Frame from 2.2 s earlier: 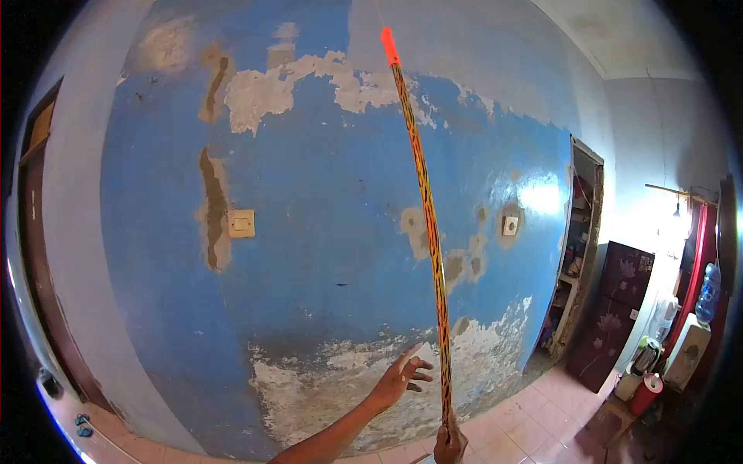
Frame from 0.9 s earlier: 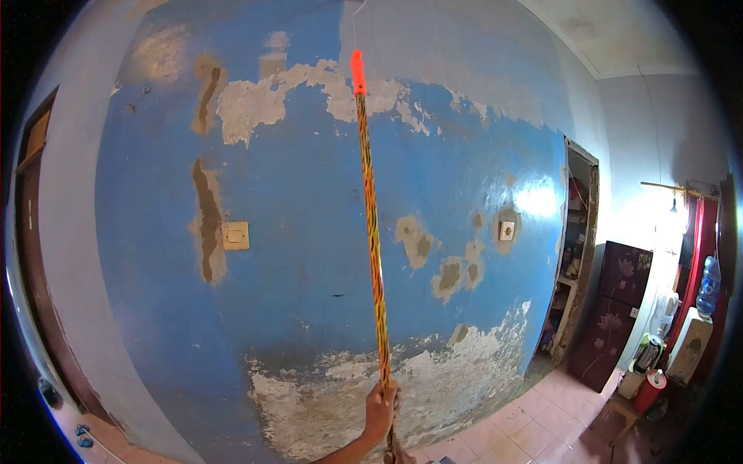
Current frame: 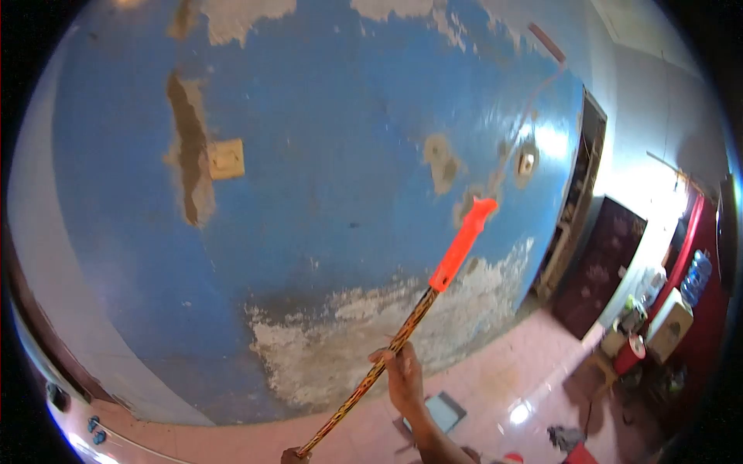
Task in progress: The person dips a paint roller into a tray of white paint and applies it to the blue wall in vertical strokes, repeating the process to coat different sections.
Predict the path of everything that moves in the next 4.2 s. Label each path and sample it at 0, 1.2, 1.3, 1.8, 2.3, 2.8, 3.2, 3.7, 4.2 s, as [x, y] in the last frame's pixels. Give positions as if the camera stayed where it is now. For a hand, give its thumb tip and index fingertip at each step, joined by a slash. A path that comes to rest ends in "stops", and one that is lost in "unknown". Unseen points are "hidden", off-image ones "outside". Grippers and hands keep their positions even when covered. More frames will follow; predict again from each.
paint roller on striped extension pole: [420, 311] outside outside outside outside [348, 451] outside outside [317, 461]
right hand: [387, 354]/[384, 345] outside outside outside outside [368, 444]/[365, 448] [337, 463]/outside [319, 463]/outside [334, 460]/[336, 463]

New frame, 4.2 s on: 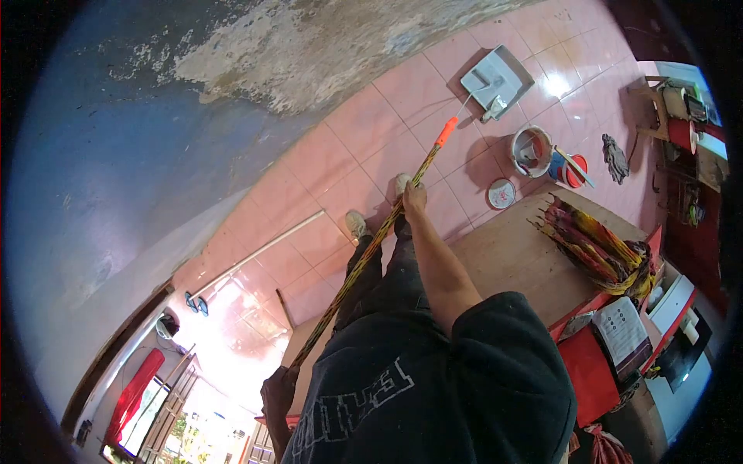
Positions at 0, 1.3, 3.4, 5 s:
paint roller on striped extension pole: [397, 209] [420, 224] [412, 222] [431, 218]
left hand: [295, 371]/[290, 379] [307, 383]/[289, 364] [310, 388]/[300, 393] [329, 358]/[320, 365]
right hand: [408, 180]/[411, 182] [433, 196]/[430, 202] [423, 193]/[414, 205] [458, 174]/[445, 184]

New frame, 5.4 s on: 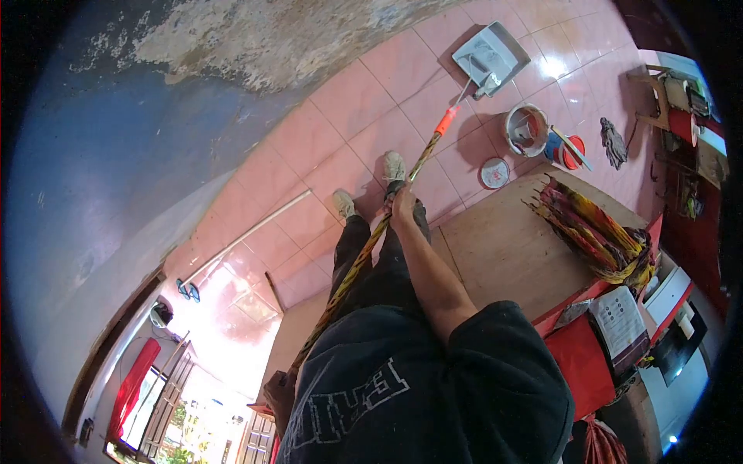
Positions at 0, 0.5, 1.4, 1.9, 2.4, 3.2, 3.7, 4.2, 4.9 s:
paint roller on striped extension pole: [396, 205] [403, 196] [386, 211] [392, 199] [397, 190] [396, 203] [398, 203] stops
left hand: [293, 373]/[287, 383] [301, 350]/[293, 360] [292, 380]/[281, 384] [299, 356]/[291, 361] [308, 337]/[300, 344] [302, 358]/[296, 363] [303, 358]/[298, 364] [306, 351]/[299, 357] [302, 352]/[296, 360]
right hand: [412, 176]/[398, 191] [434, 151]/[422, 165] [402, 176]/[390, 189] [413, 162]/[400, 168] [426, 146]/[413, 153] [415, 171]/[403, 179] [416, 170]/[402, 178] [423, 158]/[409, 167] [423, 166]/[410, 175]

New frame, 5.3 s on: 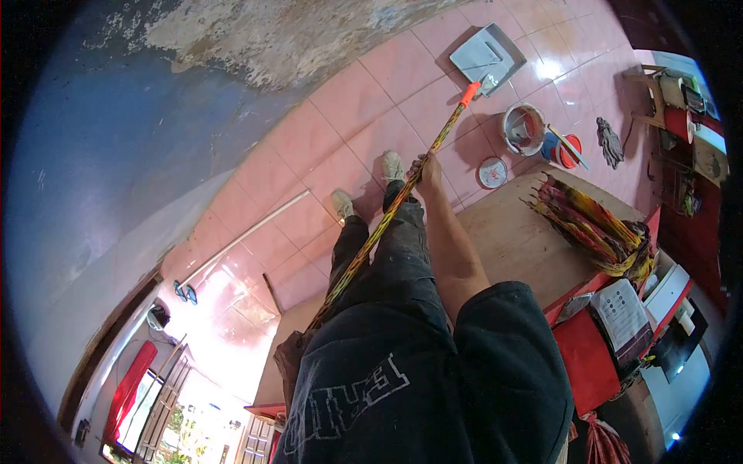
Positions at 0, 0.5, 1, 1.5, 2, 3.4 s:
paint roller on striped extension pole: [410, 186] [396, 199] [395, 195] [401, 187] [395, 190] [359, 225]
left hand: [305, 345]/[298, 353] [296, 350]/[289, 359] [289, 357]/[287, 367] [293, 348]/[289, 357] [282, 350]/[282, 360] [222, 349]/[230, 357]
right hand: [433, 149]/[420, 158] [407, 181]/[393, 191] [408, 171]/[396, 181] [421, 158]/[406, 168] [406, 163]/[395, 176] [347, 221]/[344, 226]

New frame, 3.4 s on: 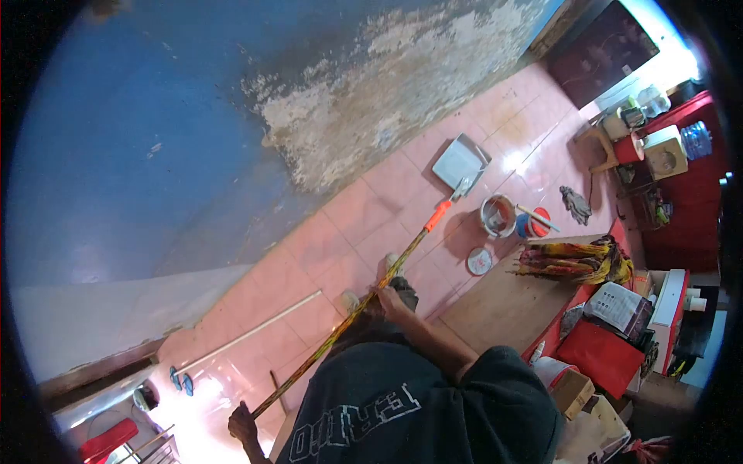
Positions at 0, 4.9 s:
left hand: [242, 402]/[247, 414] [572, 139]/[546, 120]
right hand: [371, 285]/[368, 290] [509, 226]/[500, 219]

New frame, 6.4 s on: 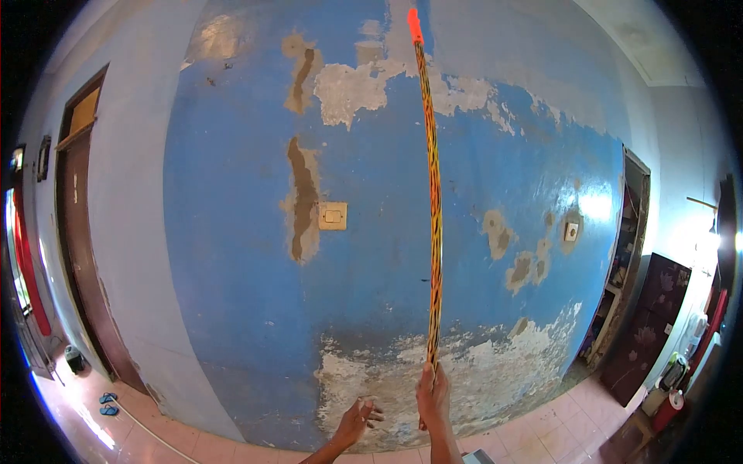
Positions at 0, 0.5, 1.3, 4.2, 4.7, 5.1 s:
paint roller on striped extension pole: [435, 197] [437, 217] [417, 266] [445, 260] hidden hidden
left hand: [368, 401]/[372, 403] [374, 406]/[376, 409] [421, 435]/[418, 427] [456, 389]/[449, 373] unknown
right hand: [428, 365]/[424, 375] [422, 408]/[428, 406] outside outside unknown

